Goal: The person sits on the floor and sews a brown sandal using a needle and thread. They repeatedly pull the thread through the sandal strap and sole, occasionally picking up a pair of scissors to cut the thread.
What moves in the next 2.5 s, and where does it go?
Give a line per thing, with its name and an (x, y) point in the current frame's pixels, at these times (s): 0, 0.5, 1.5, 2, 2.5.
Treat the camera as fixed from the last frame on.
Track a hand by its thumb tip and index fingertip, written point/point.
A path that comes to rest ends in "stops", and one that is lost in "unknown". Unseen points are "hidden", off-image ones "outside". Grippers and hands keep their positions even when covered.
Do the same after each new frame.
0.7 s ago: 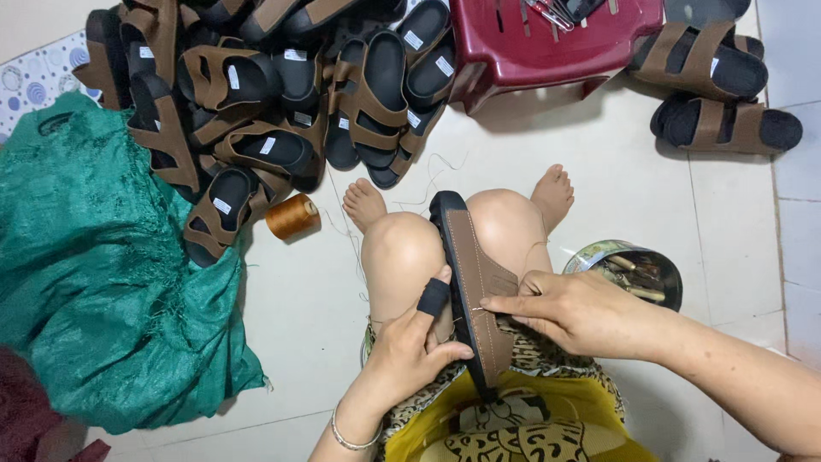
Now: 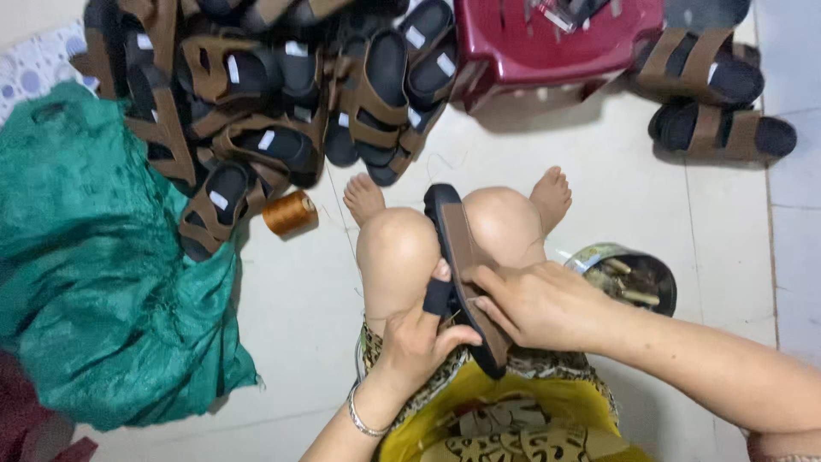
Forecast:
brown sandal with black sole: (464, 277) (490, 296) (483, 289) (484, 293) (486, 285)
sewing needle with thread: (472, 299) (502, 321) (480, 314) (507, 319) (477, 315)
left hand: (486, 344)/(443, 279) (489, 409)/(492, 398) (455, 325)/(457, 328) (469, 337)/(456, 351) (509, 347)/(493, 346)
right hand: (484, 309)/(477, 284) (535, 334)/(500, 296) (510, 328)/(488, 288) (540, 326)/(526, 315) (521, 317)/(498, 317)

